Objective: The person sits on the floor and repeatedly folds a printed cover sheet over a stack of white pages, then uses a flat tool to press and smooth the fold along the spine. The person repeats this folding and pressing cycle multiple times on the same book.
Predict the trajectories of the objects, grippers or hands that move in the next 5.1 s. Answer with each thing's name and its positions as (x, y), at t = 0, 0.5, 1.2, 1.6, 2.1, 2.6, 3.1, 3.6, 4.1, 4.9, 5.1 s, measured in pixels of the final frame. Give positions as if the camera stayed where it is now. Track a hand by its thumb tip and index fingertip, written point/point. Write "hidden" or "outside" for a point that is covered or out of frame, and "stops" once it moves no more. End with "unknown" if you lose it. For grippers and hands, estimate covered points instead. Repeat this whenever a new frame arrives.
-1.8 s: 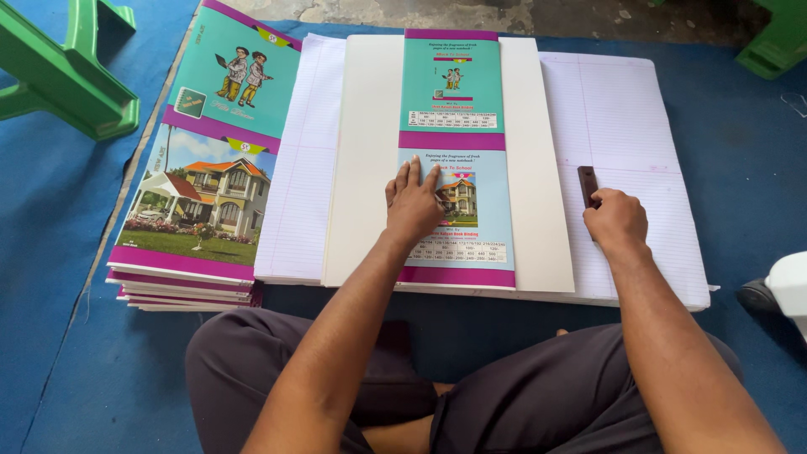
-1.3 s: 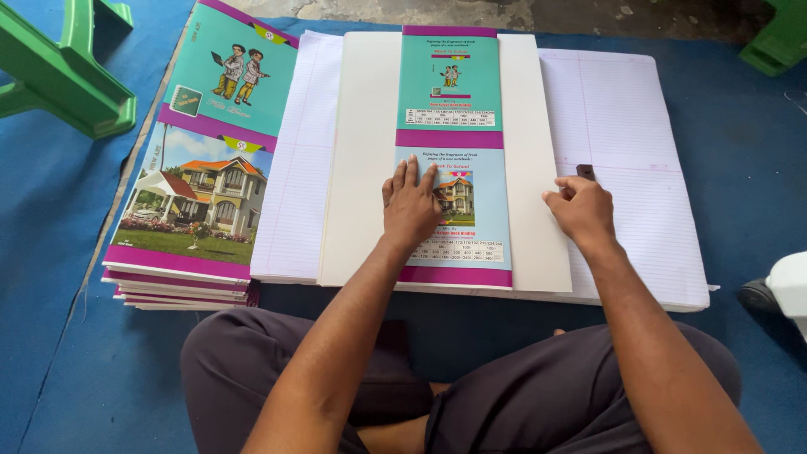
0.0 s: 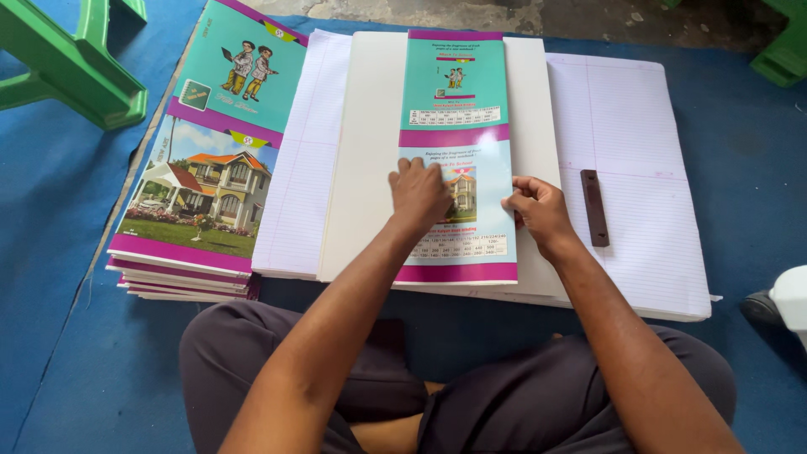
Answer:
printed notebook cover sheet: (455, 137) (449, 131) (431, 120) (400, 125) (345, 108) (260, 106) (232, 116) (241, 124) (233, 127) stops
left hand: (442, 189)/(434, 184) (513, 155)/(472, 149) (461, 124)/(452, 124) (408, 95)/(398, 84) (303, 104)/(302, 81) (218, 105)/(216, 76) (179, 123)/(172, 85) (194, 138)/(186, 106) (256, 148)/(240, 121) (381, 197)/(356, 171) (382, 197)/(356, 171)
right hand: (504, 199)/(502, 185) (513, 192)/(488, 165) (498, 198)/(497, 177) (498, 198)/(501, 177) (500, 202)/(506, 177) (510, 204)/(513, 180) (521, 206)/(523, 183) (529, 211)/(529, 186) (527, 209)/(528, 185) (548, 211)/(596, 184) (546, 211)/(580, 201)

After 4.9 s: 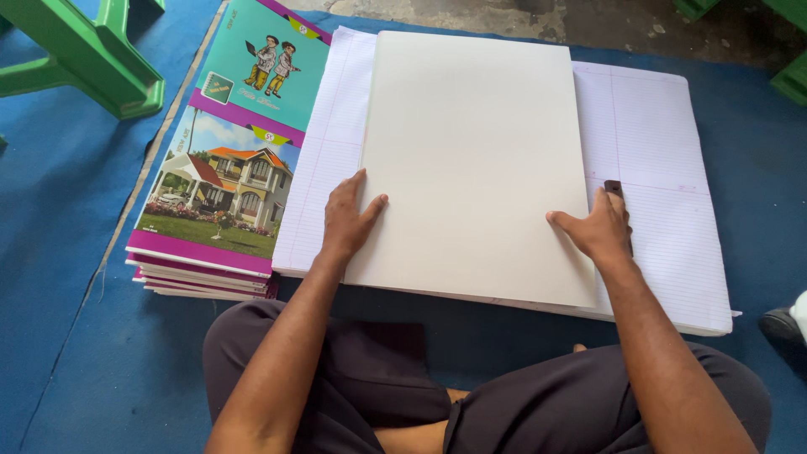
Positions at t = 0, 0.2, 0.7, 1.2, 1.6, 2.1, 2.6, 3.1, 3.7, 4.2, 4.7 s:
printed notebook cover sheet: (473, 159) (472, 159) (472, 159) (477, 159) (479, 158) (475, 159) (494, 162) (494, 167) (475, 167) (475, 161) (478, 151)
left hand: (385, 199)/(360, 171) (385, 199)/(360, 172) (385, 199)/(360, 172) (384, 198)/(359, 172) (383, 198)/(351, 174) (359, 158)/(358, 161) (379, 178)/(369, 167) (403, 184)/(392, 173) (411, 188)/(395, 191) (417, 185)/(403, 185) (418, 184)/(429, 168)
right hand: (550, 218)/(598, 193) (548, 218)/(582, 210) (548, 217)/(581, 202) (561, 213)/(580, 197) (567, 199)/(581, 178) (575, 196)/(579, 181) (597, 188)/(599, 171) (607, 154)/(588, 133) (552, 155)/(559, 130) (529, 179)/(538, 133) (486, 188)/(496, 151)

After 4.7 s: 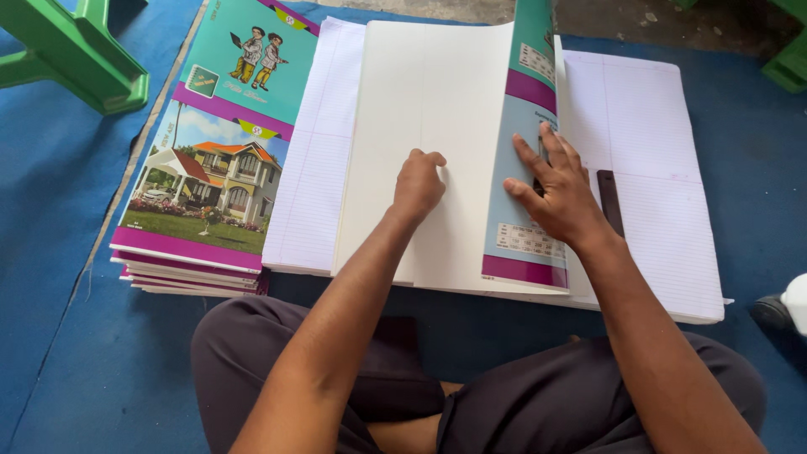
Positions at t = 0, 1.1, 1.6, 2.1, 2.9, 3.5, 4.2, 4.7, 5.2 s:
printed notebook cover sheet: (520, 141) (487, 124) (491, 125) (487, 132) (485, 136) (482, 139) (481, 144) (479, 150) (476, 152)
left hand: (429, 180)/(440, 163) (447, 146)/(449, 162) (449, 147)/(444, 157) (444, 158)/(413, 151) (431, 170)/(413, 158) (423, 169)/(413, 151) (454, 186)/(450, 171) (450, 200)/(449, 152) (445, 201)/(456, 150)
right hand: (508, 183)/(517, 142) (493, 138)/(515, 96) (499, 144)/(522, 107) (489, 154)/(513, 114) (482, 162)/(507, 122) (478, 165)/(501, 126) (473, 169)/(495, 133) (470, 174)/(493, 142) (467, 172)/(488, 142)

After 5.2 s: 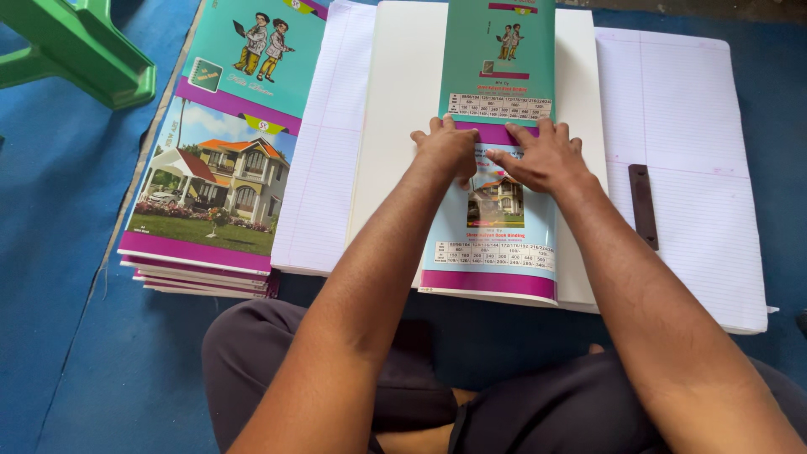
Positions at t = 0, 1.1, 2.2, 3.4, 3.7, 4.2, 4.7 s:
flat dark brown creasing tool: (643, 207) (638, 205) (554, 144) (552, 123) (550, 117) (552, 98) (553, 81)
printed notebook cover sheet: (497, 136) (493, 134) (495, 134) (501, 140) (502, 144) (504, 146) (506, 153)
left hand: (463, 189)/(475, 135) (460, 181)/(469, 130) (462, 181)/(472, 131) (467, 189)/(479, 136) (466, 195)/(478, 138) (469, 199)/(482, 142) (470, 208)/(483, 147)
right hand: (487, 158)/(510, 126) (623, 191)/(655, 162) (566, 163)/(544, 140) (555, 132)/(542, 134) (549, 123)/(542, 128) (545, 107)/(545, 108) (547, 87)/(545, 90)

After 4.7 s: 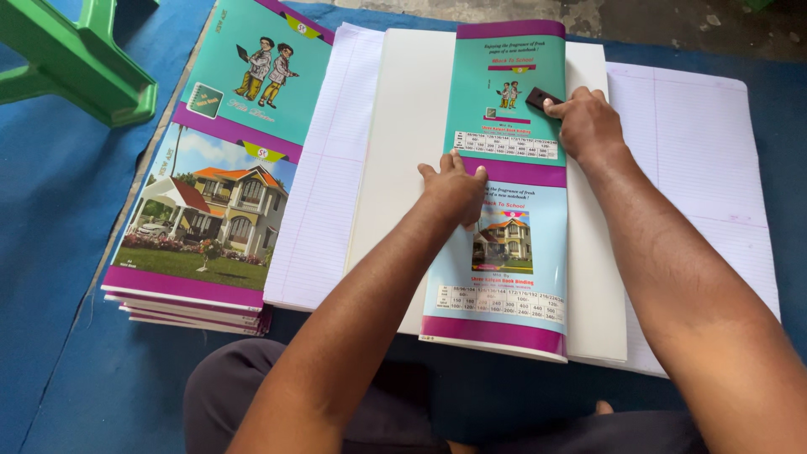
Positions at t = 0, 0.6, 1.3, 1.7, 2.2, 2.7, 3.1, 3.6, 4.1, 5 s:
flat dark brown creasing tool: (554, 107) (553, 86) (552, 67) (552, 63) (558, 85) (552, 118) (549, 132) (546, 132) (546, 156) (542, 208)
printed notebook cover sheet: (506, 174) (501, 185) (499, 194) (499, 196) (500, 187) (500, 172) (501, 164) (501, 155) (500, 152) (499, 149)
left hand: (467, 228)/(482, 166) (459, 234)/(477, 177) (454, 235)/(472, 187) (459, 228)/(472, 189) (465, 218)/(477, 177) (462, 220)/(477, 167) (464, 217)/(475, 162) (466, 206)/(476, 151) (466, 203)/(476, 149) (466, 197)/(476, 144)
right hand: (549, 109)/(547, 111) (549, 89)/(550, 89) (550, 74)/(546, 69) (559, 77)/(550, 62) (564, 104)/(553, 81) (563, 137)/(546, 115) (561, 144)/(542, 130) (568, 151)/(543, 123) (568, 171)/(540, 147) (568, 222)/(539, 199)

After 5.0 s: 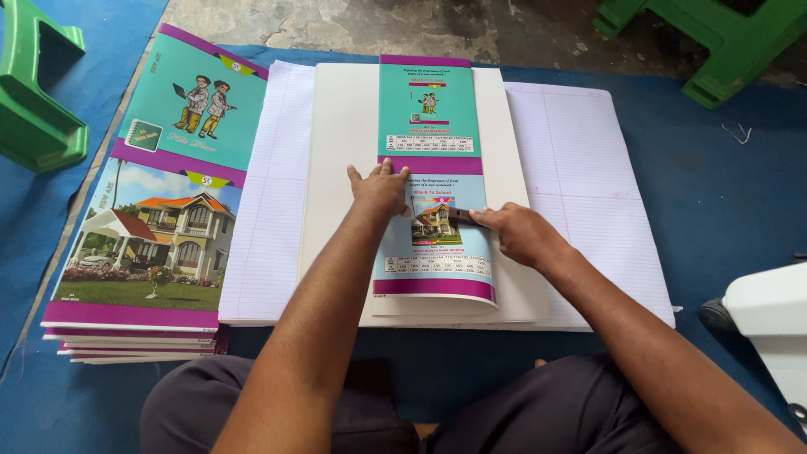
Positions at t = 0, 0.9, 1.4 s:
flat dark brown creasing tool: (474, 218) (474, 268) (472, 288)
left hand: (406, 216)/(409, 167) (406, 214)/(408, 166) (392, 197)/(400, 163)
right hand: (498, 227)/(470, 210) (503, 274)/(474, 262) (506, 293)/(472, 282)

